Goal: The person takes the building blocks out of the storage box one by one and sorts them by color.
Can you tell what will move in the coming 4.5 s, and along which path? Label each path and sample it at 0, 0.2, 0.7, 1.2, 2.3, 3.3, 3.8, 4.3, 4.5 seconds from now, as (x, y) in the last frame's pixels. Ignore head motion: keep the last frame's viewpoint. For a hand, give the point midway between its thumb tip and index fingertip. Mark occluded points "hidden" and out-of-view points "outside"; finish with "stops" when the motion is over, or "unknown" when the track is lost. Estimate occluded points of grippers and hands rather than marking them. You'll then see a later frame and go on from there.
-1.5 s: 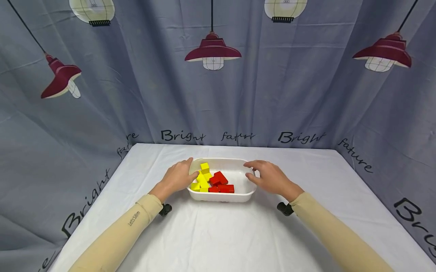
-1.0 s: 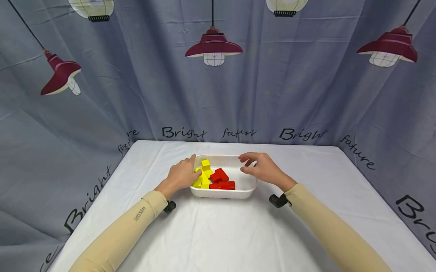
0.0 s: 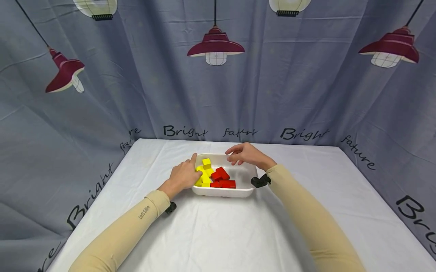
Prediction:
right hand: (232, 157) (229, 159) (227, 164) (227, 168) (227, 172) (230, 174) stops

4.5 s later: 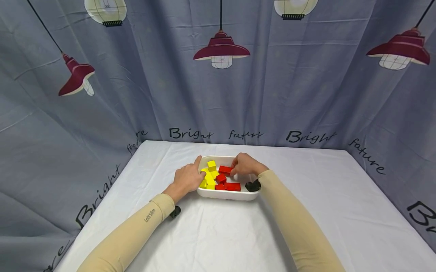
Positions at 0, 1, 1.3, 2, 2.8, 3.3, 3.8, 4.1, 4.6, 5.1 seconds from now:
red rectangular block: (225, 170) (238, 160) (246, 156) (264, 154) (273, 159) (273, 163) stops
right hand: (236, 173) (248, 162) (256, 158) (274, 157) (283, 161) (283, 165) (284, 166) (283, 166) (282, 165) (278, 161)

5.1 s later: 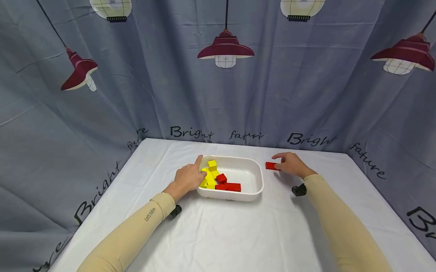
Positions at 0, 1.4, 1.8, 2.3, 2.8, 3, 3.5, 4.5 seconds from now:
right hand: (279, 163) (248, 173) (244, 175) (237, 178) (231, 177) (230, 178) (230, 178) (233, 173)

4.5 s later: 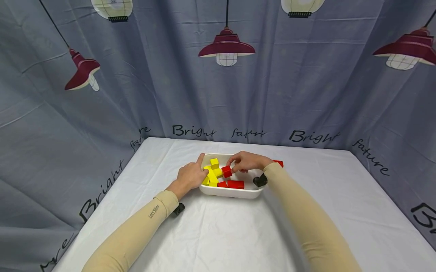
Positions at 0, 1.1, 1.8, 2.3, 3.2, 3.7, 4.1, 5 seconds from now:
red cube block: (227, 172) (251, 156) (269, 153) (276, 154) (287, 159) (287, 161) stops
right hand: (235, 171) (260, 155) (277, 152) (285, 155) (297, 160) stops

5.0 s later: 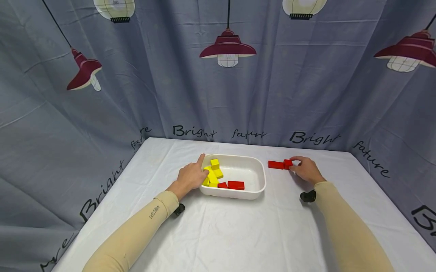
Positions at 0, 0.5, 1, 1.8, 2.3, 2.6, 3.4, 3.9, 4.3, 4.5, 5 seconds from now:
right hand: (296, 164) (293, 160) (281, 159) (260, 169) (250, 175) (244, 179) (238, 185) (240, 187) stops

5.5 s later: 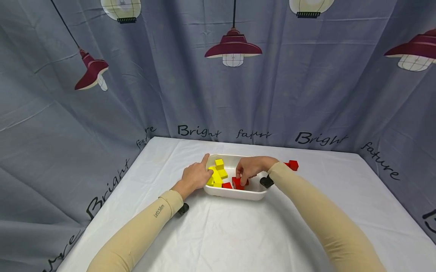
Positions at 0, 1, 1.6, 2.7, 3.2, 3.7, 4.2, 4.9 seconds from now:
red cube block: (243, 186) (260, 158) (278, 154) (302, 158) (305, 163) (303, 166) stops
right hand: (246, 183) (268, 158) (287, 156) (311, 158) (315, 164) (312, 166) (310, 166) (304, 163)

